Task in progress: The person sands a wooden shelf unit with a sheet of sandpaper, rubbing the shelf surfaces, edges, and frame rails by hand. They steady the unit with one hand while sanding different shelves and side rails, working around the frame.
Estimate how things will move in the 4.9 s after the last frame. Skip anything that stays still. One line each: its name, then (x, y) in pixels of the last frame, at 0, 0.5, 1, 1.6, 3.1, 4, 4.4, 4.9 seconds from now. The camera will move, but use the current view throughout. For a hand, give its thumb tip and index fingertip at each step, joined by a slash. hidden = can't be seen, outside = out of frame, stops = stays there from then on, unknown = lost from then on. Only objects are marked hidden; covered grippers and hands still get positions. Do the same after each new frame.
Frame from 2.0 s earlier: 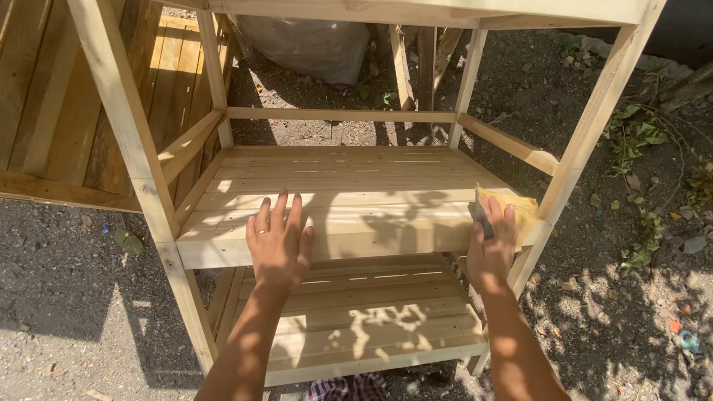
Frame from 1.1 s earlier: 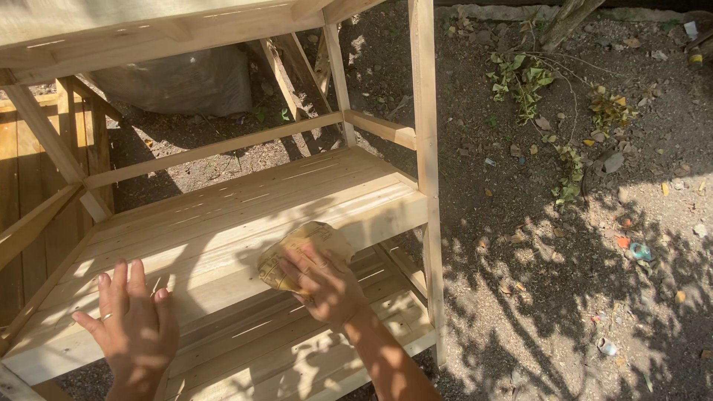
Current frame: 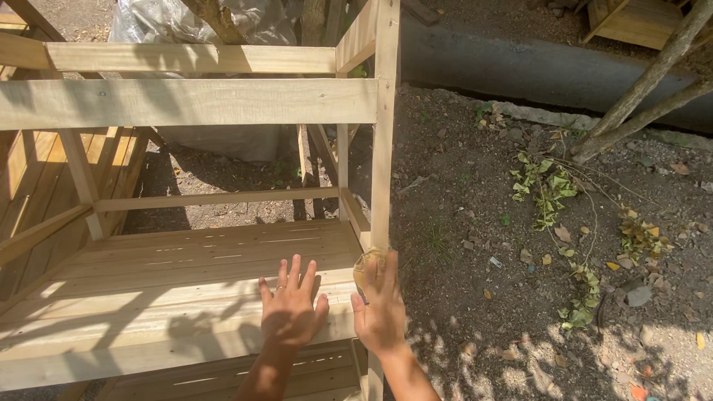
yellow-backed sandpaper sheet: (372, 271) (376, 232) (380, 185) (385, 147) (372, 163) (372, 176) (370, 180) (407, 213)
left hand: (324, 298)/(311, 262) (324, 299)/(311, 265) (343, 234)/(324, 192) (378, 134)/(370, 137) (336, 251)/(333, 239) (325, 284)/(311, 258) (327, 285)/(312, 257) (327, 283)/(311, 252)
right hand: (355, 291)/(375, 254) (357, 250)/(378, 210) (355, 201)/(365, 166) (394, 137)/(374, 142) (375, 148)/(385, 141) (374, 167)/(386, 168) (379, 169)/(386, 172) (427, 191)/(414, 202)

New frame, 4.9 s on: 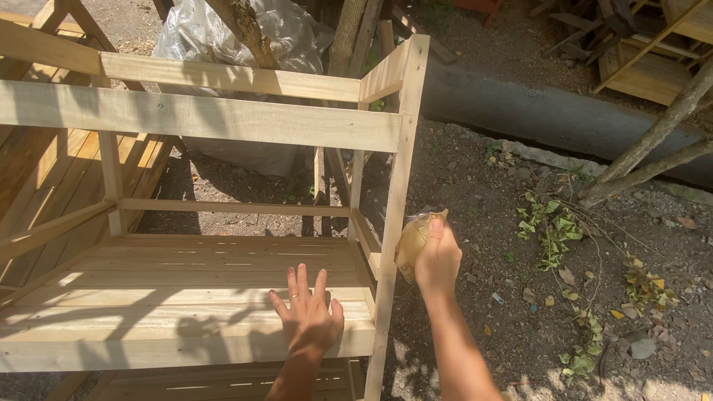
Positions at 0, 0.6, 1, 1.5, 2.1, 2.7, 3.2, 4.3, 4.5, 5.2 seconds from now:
yellow-backed sandpaper sheet: (418, 239) (378, 259) (399, 151) (377, 274) (371, 360) (374, 328) (386, 335) (393, 260) (374, 308) (247, 314)
left hand: (332, 301)/(320, 268) (334, 303)/(323, 273) (334, 303)/(323, 271) (330, 300)/(324, 268) (329, 297)/(323, 265) (342, 297)/(339, 271) (370, 287)/(373, 265) (297, 331)/(281, 297) (262, 328)/(244, 296) (55, 334)/(27, 296)
right hand: (439, 221)/(425, 230) (351, 301)/(403, 248) (369, 179)/(408, 142) (363, 300)/(392, 262) (354, 373)/(388, 336) (359, 349)/(388, 312) (378, 340)/(385, 310) (358, 279)/(385, 245) (339, 308)/(351, 289) (209, 305)/(223, 290)

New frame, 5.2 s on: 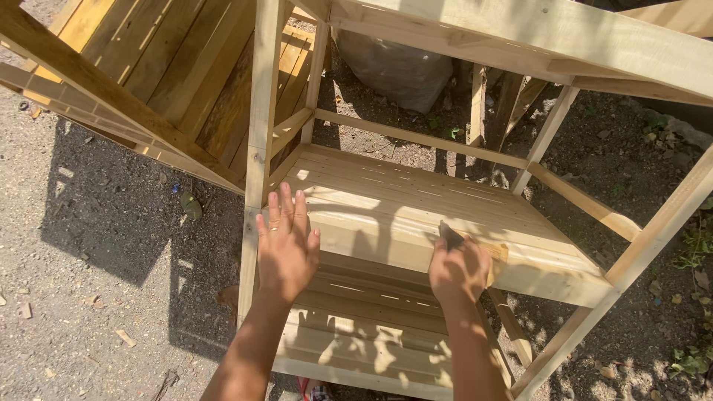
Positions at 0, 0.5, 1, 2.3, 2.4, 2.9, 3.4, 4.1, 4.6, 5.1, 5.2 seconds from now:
yellow-backed sandpaper sheet: (477, 252) (466, 256) (395, 233) (276, 77) (294, 79) (289, 79) (305, 50) (303, 76) (294, 89) (306, 62) (301, 93)
left hand: (313, 229)/(296, 191) (262, 213)/(264, 206) (267, 197)/(268, 211) (223, 115)/(236, 112) (221, 115)/(234, 112) (251, 123)/(255, 115) (244, 127)/(245, 116) (260, 168)/(265, 159) (263, 168)/(270, 160) (248, 174)/(251, 164) (246, 174)/(249, 164)
right hand: (441, 235)/(443, 223) (425, 240)/(438, 240) (367, 239)/(371, 232) (258, 113)/(273, 91) (288, 92)/(298, 93) (270, 64)/(296, 70) (289, 51)/(311, 66) (296, 65)/(325, 65) (298, 65)/(307, 69) (313, 37)/(327, 64) (308, 69)/(330, 75)

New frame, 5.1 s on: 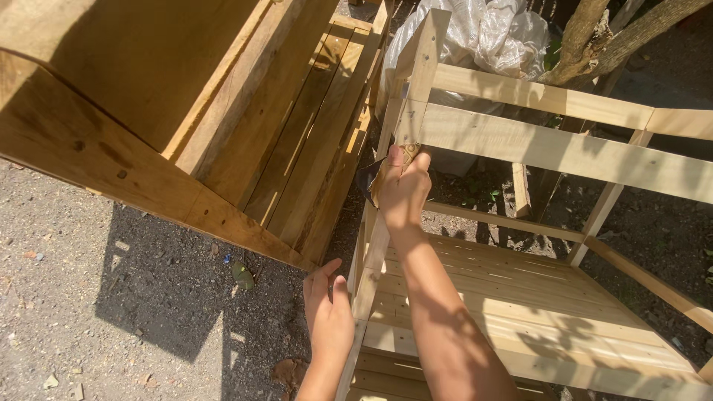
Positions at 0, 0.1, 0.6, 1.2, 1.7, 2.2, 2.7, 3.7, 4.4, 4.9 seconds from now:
yellow-backed sandpaper sheet: (387, 172) (380, 196) (379, 267) (358, 279) (375, 243) (369, 235) (367, 266) (367, 306) (384, 227) (359, 326)
left hand: (339, 280)/(337, 266) (338, 281)/(336, 267) (341, 286)/(333, 265) (351, 283)/(351, 271) (357, 244)/(335, 248) (351, 236)/(315, 221) (356, 262)/(318, 241) (358, 290)/(325, 265) (371, 225)/(337, 198) (346, 314)/(313, 292)
right hand: (397, 154)/(404, 171) (391, 179)/(404, 178) (382, 275)/(397, 244) (395, 297)/(393, 282) (408, 297)/(411, 289) (405, 292)/(408, 289) (410, 292)/(410, 290) (412, 295)/(414, 299) (414, 295)/(415, 294) (415, 294)/(412, 287)

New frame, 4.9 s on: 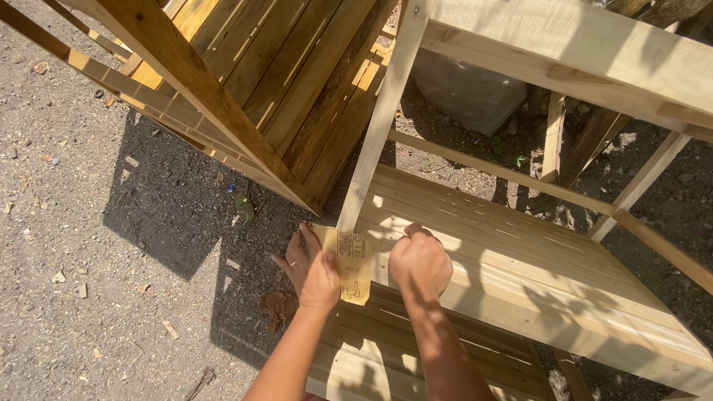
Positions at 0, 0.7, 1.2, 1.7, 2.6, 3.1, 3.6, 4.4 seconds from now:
yellow-backed sandpaper sheet: (345, 263) (363, 206) (413, 263) (317, 221) (521, 323) (457, 293) (541, 325) (676, 361)
left hand: (333, 248)/(303, 222) (345, 219)/(337, 195) (386, 289)/(387, 282) (302, 248)/(293, 234) (397, 291)/(393, 244) (456, 292)/(461, 266) (523, 329)/(524, 306) (518, 278)/(508, 275)
right hand: (410, 238)/(408, 232) (410, 236)/(410, 229) (376, 306)/(389, 264) (320, 270)/(315, 241) (479, 331)/(505, 313) (418, 324)/(444, 297) (492, 329)/(537, 326) (644, 363)/(651, 346)

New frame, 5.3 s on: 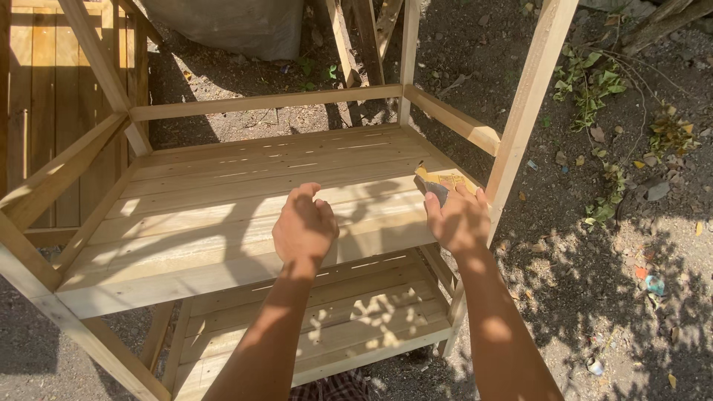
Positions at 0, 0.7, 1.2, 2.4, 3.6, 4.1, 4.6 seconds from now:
yellow-backed sandpaper sheet: (444, 186) (356, 197) (322, 186) (193, 210) (156, 208) (137, 214) (111, 241)
left hand: (319, 202)/(315, 189) (189, 237)/(183, 234) (192, 232)/(176, 214) (164, 224)/(151, 202) (73, 248)/(34, 251) (73, 250)/(40, 250) (63, 251)/(39, 249)
right hand: (427, 202)/(436, 187) (372, 189)/(381, 199) (304, 214)/(302, 191) (206, 229)/(201, 211) (156, 237)/(169, 238) (135, 261)/(130, 252) (123, 255)/(112, 246)

